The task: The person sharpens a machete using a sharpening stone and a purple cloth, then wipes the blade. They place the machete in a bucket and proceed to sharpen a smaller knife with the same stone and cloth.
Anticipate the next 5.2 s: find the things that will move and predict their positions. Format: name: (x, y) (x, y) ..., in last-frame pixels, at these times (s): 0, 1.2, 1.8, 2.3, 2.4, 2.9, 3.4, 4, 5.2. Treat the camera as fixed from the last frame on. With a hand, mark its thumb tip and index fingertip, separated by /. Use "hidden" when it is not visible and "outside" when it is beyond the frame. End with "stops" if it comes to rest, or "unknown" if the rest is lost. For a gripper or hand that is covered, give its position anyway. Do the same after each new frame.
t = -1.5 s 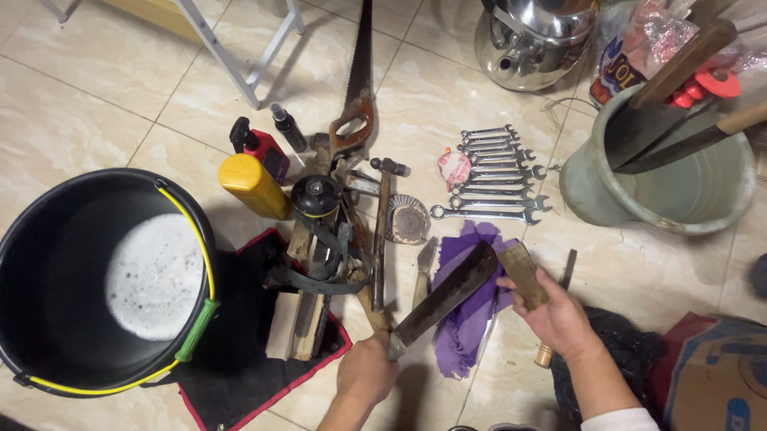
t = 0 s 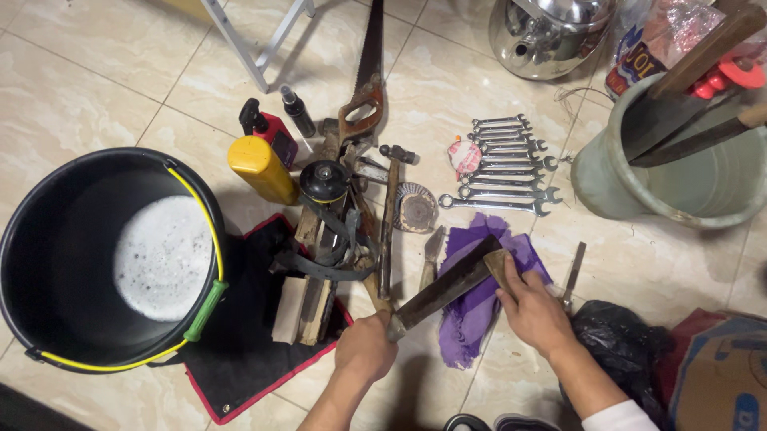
sharpening stone: (501, 269) (469, 281) (504, 252) (477, 292) (467, 299) (427, 327) (490, 268) (507, 252) (450, 310)
right hand: (500, 294)/(507, 257) (468, 311)/(473, 270) (506, 276)/(509, 240) (472, 320)/(485, 278) (467, 334)/(481, 292) (439, 367)/(439, 316) (494, 295)/(500, 257) (511, 275)/(514, 238) (456, 343)/(459, 297)

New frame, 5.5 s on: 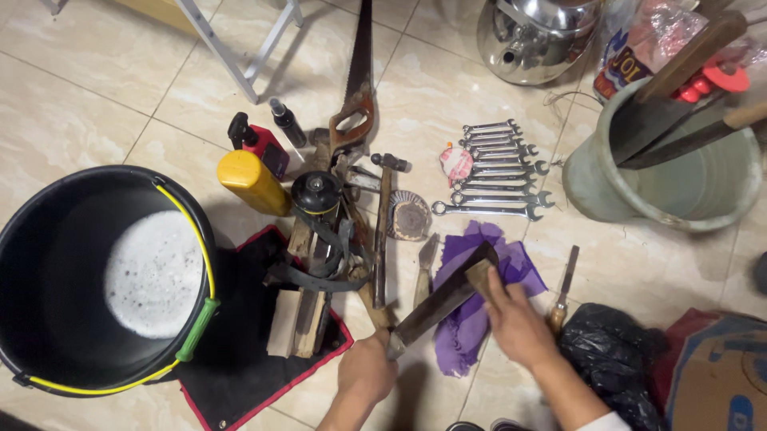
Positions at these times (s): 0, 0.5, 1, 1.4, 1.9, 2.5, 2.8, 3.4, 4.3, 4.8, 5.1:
sharpening stone: (482, 279) (502, 256) (480, 295) (433, 335) (504, 309) (518, 278) (498, 264) (484, 258) (414, 334) (442, 295) (481, 261)
left hand: (387, 363)/(385, 344) (380, 352)/(383, 333) (383, 356)/(384, 334) (388, 358)/(384, 337) (413, 366)/(401, 344) (426, 371)/(408, 385) (422, 364)/(408, 379) (417, 363)/(400, 371) (413, 366)/(385, 355) (414, 363)/(393, 360) (416, 368)/(395, 363)
right hand: (487, 305)/(493, 269) (505, 278)/(510, 243) (478, 323)/(491, 281) (439, 372)/(445, 319) (507, 331)/(494, 300) (525, 291)/(512, 264) (502, 290)/(510, 254) (483, 286)/(490, 250) (432, 377)/(423, 327) (453, 329)/(447, 283) (489, 289)/(491, 253)

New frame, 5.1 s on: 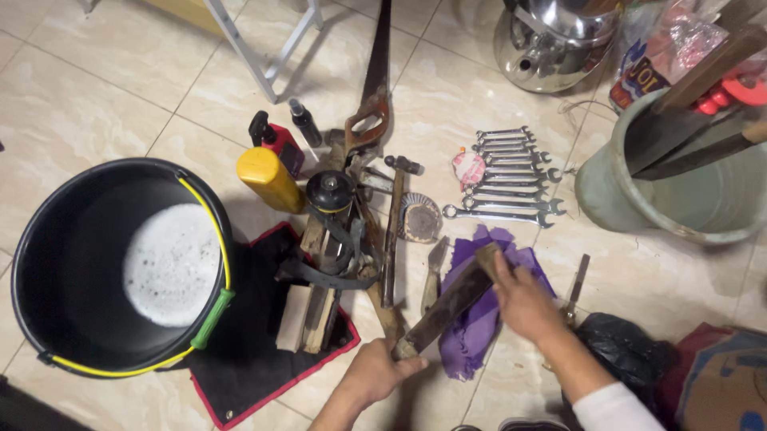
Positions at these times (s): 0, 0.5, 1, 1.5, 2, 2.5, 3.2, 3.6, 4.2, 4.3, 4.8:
machete with pale handle: (445, 311) (451, 306) (449, 314) (458, 302) (449, 307) (446, 310) (432, 300) (431, 297) (437, 287) (439, 288) (443, 292)
sharpening stone: (490, 261) (506, 252) (472, 299) (427, 343) (474, 277) (499, 256) (545, 245) (552, 256) stops
purple striped cloth: (482, 306) (482, 306) (482, 306) (482, 306) (482, 306) (482, 306) (482, 306) (482, 306) (504, 296) (506, 297) (516, 302)
left hand: (422, 364)/(402, 359) (428, 364)/(405, 362) (430, 367)/(402, 357) (430, 368)/(404, 353) (428, 367)/(400, 363) (424, 371)/(400, 366) (412, 372)/(391, 373) (409, 370)/(388, 374) (412, 364)/(402, 365) (413, 366)/(403, 366) (418, 370)/(408, 364)
right hand: (498, 289)/(500, 253) (499, 275)/(513, 239) (474, 331)/(477, 289) (441, 376)/(436, 326) (480, 309)/(484, 272) (500, 277)/(512, 245) (542, 270)/(561, 237) (515, 291)/(528, 279) (468, 329)/(471, 326) (478, 327)/(478, 322) (503, 326)/(494, 305)

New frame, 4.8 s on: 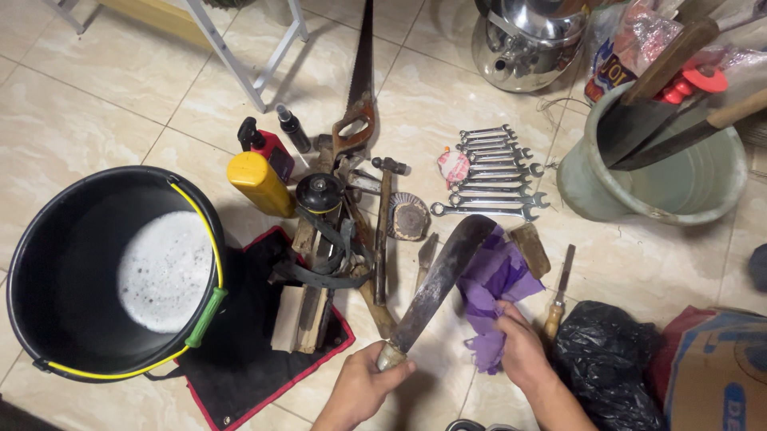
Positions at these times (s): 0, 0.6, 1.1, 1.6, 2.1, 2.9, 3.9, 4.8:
machete with pale handle: (434, 290) (439, 299) (450, 302) (452, 298) (442, 308) (457, 251) (441, 302) (458, 300)
purple striped cloth: (494, 287) (519, 290) (510, 278) (510, 261) (497, 260) (469, 300) (489, 290) (502, 292)
left hand: (411, 366)/(402, 361) (416, 375)/(404, 375) (424, 381)/(417, 374) (421, 380)/(416, 371) (414, 378)/(403, 375) (412, 370)/(402, 362) (411, 379)/(401, 373) (427, 388)/(419, 374)
right hand: (494, 322)/(486, 302) (580, 284)/(574, 272) (530, 270)/(528, 255) (509, 262)/(515, 248) (488, 291)/(482, 261) (437, 373)/(420, 341) (496, 267)/(492, 238) (509, 264)/(506, 256)

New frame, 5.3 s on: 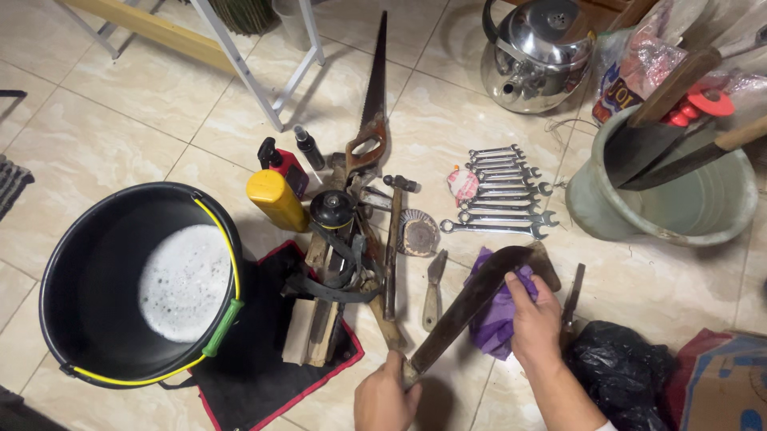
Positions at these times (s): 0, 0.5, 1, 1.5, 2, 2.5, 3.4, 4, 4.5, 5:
machete with pale handle: (460, 311) (443, 305) (455, 310) (435, 305) (433, 293) (434, 304) (431, 287) (472, 277) (545, 294) (712, 217)
purple striped cloth: (499, 309) (507, 298) (501, 297) (504, 291) (483, 311) (495, 303) (498, 309) (475, 314) stops
left hand: (416, 389)/(399, 360) (416, 376)/(412, 377) (421, 395)/(416, 387) (407, 390)/(406, 380) (407, 384)/(404, 374) (406, 395)/(406, 386) (397, 390)/(399, 378) (475, 366)/(476, 357) (562, 329)/(581, 326) (554, 357)/(551, 339)
right hand: (512, 279)/(510, 274) (525, 285)/(525, 265) (518, 266)/(505, 248) (491, 311)/(481, 292) (442, 384)/(424, 356) (466, 345)/(449, 321) (505, 313)/(513, 289) (492, 420)/(496, 371) outside/(602, 377) outside

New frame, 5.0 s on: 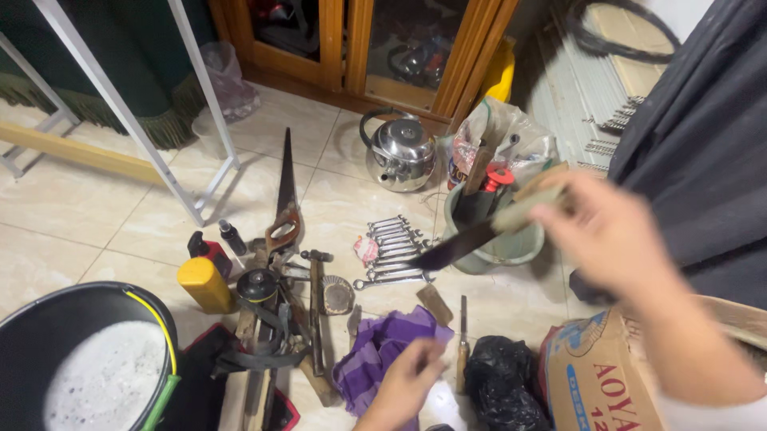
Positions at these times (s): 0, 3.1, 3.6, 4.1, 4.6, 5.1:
machete with pale handle: (473, 237) (519, 190) (516, 192) (514, 201) stops
right hand: (540, 217)/(539, 192) (558, 175)/(575, 155) (556, 180)/(575, 156) (567, 170)/(589, 152) (467, 244)/(475, 242) (429, 320)/(441, 296)

